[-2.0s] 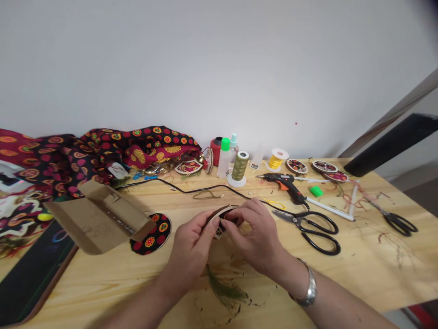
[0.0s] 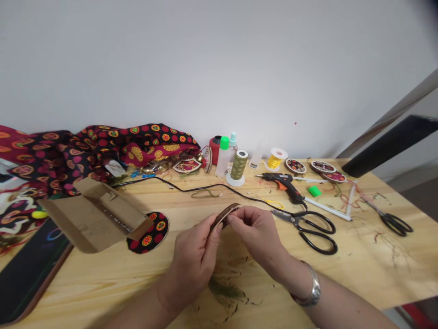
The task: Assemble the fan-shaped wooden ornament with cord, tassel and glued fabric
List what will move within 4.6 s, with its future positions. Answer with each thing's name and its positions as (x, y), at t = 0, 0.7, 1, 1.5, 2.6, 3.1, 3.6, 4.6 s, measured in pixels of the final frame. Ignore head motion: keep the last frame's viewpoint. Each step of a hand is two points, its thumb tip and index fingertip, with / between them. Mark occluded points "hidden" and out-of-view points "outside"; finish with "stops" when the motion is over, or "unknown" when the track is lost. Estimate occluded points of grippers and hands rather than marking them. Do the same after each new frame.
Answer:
fan-shaped wooden lattice frame: (225, 218) (220, 217) (221, 220) (221, 220) (221, 215) (225, 218) (225, 219) (218, 209)
fan-shaped patterned fabric piece: (226, 218) (221, 215) (222, 218) (222, 219) (222, 213) (224, 216) (225, 217) (217, 206)
left hand: (219, 231)/(227, 212) (215, 213)/(221, 203) (217, 219)/(224, 205) (218, 224)/(225, 208) (214, 211)/(220, 204) (217, 214)/(222, 203) (218, 215)/(223, 205) (209, 205)/(212, 203)
right hand: (230, 217)/(229, 226) (225, 222)/(224, 228) (226, 221)/(224, 222) (230, 221)/(224, 225) (226, 245)/(218, 249) (238, 210)/(235, 211) (240, 211)/(236, 214) (233, 201)/(234, 217)

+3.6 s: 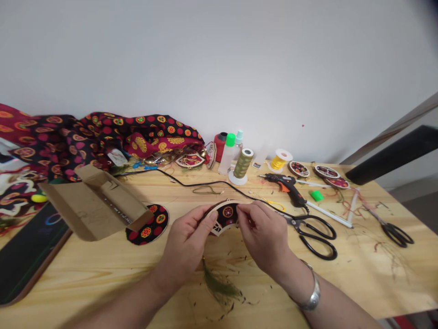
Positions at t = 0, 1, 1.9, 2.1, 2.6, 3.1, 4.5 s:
fan-shaped wooden lattice frame: (227, 217) (220, 206) (220, 201) (220, 200) (220, 202) (221, 203) (225, 205)
fan-shaped patterned fabric piece: (227, 215) (220, 203) (219, 199) (220, 199) (220, 200) (219, 201) (225, 202)
left hand: (220, 212)/(226, 202) (212, 202)/(215, 199) (211, 201)/(206, 186) (211, 201)/(207, 188) (211, 201)/(208, 187) (209, 201)/(206, 189) (215, 202)/(218, 205)
right hand: (242, 210)/(237, 212) (236, 198)/(236, 215) (242, 196)/(235, 207) (240, 199)/(233, 205) (241, 199)/(234, 208) (245, 194)/(236, 210) (242, 194)/(243, 210)

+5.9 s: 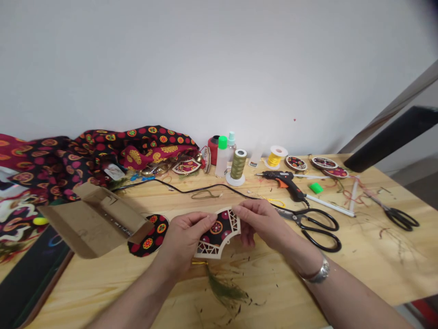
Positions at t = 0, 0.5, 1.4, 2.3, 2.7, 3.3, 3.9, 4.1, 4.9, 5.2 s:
fan-shaped wooden lattice frame: (218, 232) (220, 233) (219, 242) (217, 240) (213, 235) (218, 244) (214, 239) (214, 237) (217, 225) (221, 216)
fan-shaped patterned fabric piece: (218, 229) (219, 231) (218, 239) (216, 237) (212, 233) (218, 241) (214, 236) (214, 236) (217, 223) (221, 214)
left hand: (221, 215)/(221, 219) (222, 217)/(222, 221) (225, 218)/(229, 228) (225, 217)/(230, 224) (225, 214)/(228, 219) (228, 219)/(234, 225) (225, 216)/(229, 222) (223, 216)/(228, 221) (212, 204)/(224, 206) (215, 210)/(220, 209)
right hand: (233, 206)/(236, 227) (229, 206)/(236, 226) (227, 214)/(236, 232) (235, 200)/(231, 226) (240, 196)/(232, 226) (227, 213)/(240, 236) (229, 207)/(241, 239) (223, 224)/(236, 243) (228, 215)/(241, 233) (232, 208)/(244, 225)

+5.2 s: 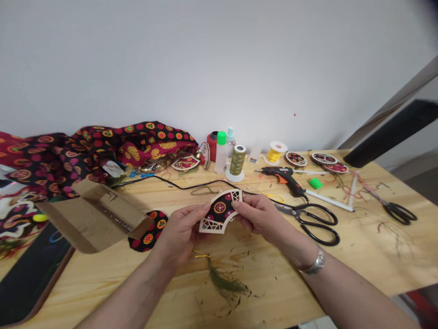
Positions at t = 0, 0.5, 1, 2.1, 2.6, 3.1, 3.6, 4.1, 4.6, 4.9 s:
fan-shaped wooden lattice frame: (220, 211) (220, 211) (217, 215) (220, 221) stops
fan-shaped patterned fabric piece: (220, 209) (219, 210) (217, 213) (219, 220) (220, 217) stops
left hand: (215, 205)/(219, 205) (216, 207)/(219, 206) (216, 207)/(218, 207) (214, 212)/(218, 211) (215, 209)/(218, 211) (212, 206)/(215, 203) (215, 226)/(216, 210) (217, 226)/(217, 215) (215, 227)/(215, 214) (217, 230)/(217, 216)
right hand: (232, 203)/(244, 220) (231, 203)/(239, 220) (227, 206)/(239, 224) (226, 230)/(228, 204) (225, 230)/(226, 210) (223, 228)/(225, 209) (224, 228)/(228, 212) (224, 227)/(228, 212) (232, 230)/(229, 205) (232, 226)/(230, 211)

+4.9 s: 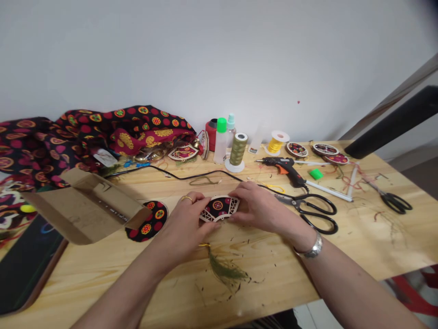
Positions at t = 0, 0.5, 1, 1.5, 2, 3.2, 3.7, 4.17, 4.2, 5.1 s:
black and orange hot glue gun: (283, 165) (283, 165) (283, 165) (283, 165) (283, 165) (282, 163) (283, 160) (316, 142) (321, 141) (279, 177)
left hand: (216, 220)/(216, 206) (213, 220)/(216, 202) (213, 220)/(215, 203) (214, 218)/(214, 201) stops
right hand: (232, 216)/(229, 202) (231, 216)/(229, 201) (231, 217)/(230, 203) (228, 219)/(229, 195) (299, 163)/(297, 169) (279, 165)/(288, 173) (280, 166)/(286, 171) (304, 149)/(307, 155) (307, 147)/(309, 153) (270, 184)/(261, 189)

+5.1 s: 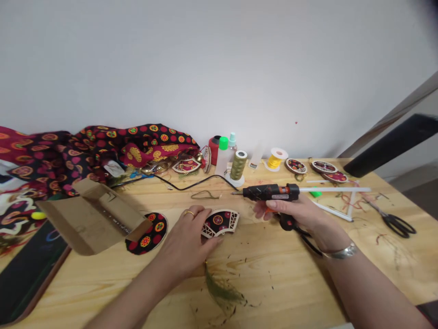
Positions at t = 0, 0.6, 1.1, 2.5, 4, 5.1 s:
fan-shaped wooden lattice frame: (219, 222) (220, 221) (219, 215) (212, 203) (206, 197) (205, 198)
black and orange hot glue gun: (276, 196) (278, 199) (281, 201) (274, 209) (253, 211) (253, 212)
left hand: (217, 233)/(212, 212) (217, 230)/(212, 211) (223, 225)/(213, 209) (217, 214)/(206, 205) (209, 206)/(199, 196) (211, 207)/(200, 200)
right hand: (268, 202)/(260, 205) (268, 209)/(268, 213) (271, 210)/(263, 204) (267, 218)/(261, 215) (242, 220)/(243, 222) (243, 222)/(249, 226)

